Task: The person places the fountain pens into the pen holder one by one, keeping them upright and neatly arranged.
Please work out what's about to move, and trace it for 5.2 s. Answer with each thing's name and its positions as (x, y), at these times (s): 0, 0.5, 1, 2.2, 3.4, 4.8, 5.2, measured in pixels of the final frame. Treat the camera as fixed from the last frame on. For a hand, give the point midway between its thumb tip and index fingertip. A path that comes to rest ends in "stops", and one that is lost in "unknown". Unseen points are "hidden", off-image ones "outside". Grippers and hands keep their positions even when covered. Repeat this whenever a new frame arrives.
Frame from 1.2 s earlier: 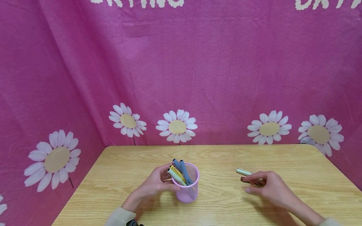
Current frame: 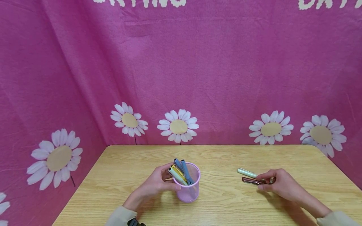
dark red fountain pen: (264, 184) (263, 185) (260, 188) (252, 191) (250, 191) (241, 187) (239, 185)
right hand: (255, 181) (255, 181) (253, 184) (243, 189) (240, 190) (232, 185) (230, 182)

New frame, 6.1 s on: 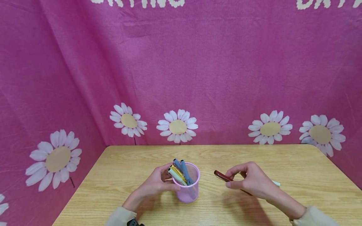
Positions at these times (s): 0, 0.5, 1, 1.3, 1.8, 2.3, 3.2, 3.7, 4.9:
dark red fountain pen: (233, 183) (228, 180) (223, 177) (218, 173) (211, 169) (204, 165) (192, 161) (187, 165) (178, 180)
right hand: (225, 179) (221, 175) (217, 171) (213, 168) (206, 163) (201, 158) (191, 154) (187, 158) (196, 169)

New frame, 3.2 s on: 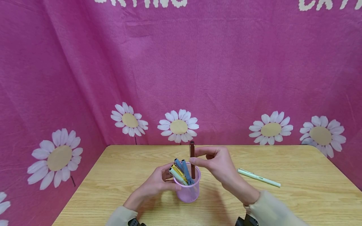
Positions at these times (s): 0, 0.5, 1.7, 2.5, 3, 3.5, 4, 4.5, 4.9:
dark red fountain pen: (193, 161) (188, 165) (179, 180) stops
right hand: (192, 154) (188, 157) (197, 169) (224, 175) (237, 177) (248, 175) (252, 173) (252, 172) (249, 174)

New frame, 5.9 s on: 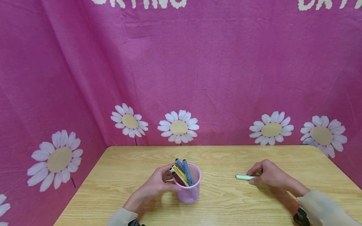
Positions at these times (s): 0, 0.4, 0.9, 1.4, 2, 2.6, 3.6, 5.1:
pale green fountain pen: (257, 179) (255, 179) (255, 179) (253, 179) (252, 177) (247, 175) (242, 176) (226, 174)
right hand: (247, 177) (245, 177) (245, 177) (245, 177) (245, 174) (240, 171) (236, 170) (222, 167)

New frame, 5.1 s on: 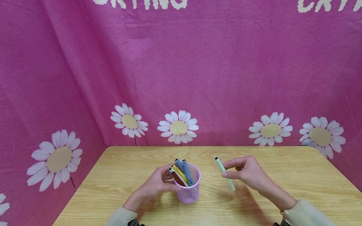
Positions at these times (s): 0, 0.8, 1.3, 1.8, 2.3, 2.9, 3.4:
pale green fountain pen: (226, 174) (215, 172) (206, 168) (197, 163) (189, 164) (188, 168) (188, 171)
right hand: (222, 167) (212, 166) (204, 162) (197, 157) (189, 157) (187, 161) (187, 165)

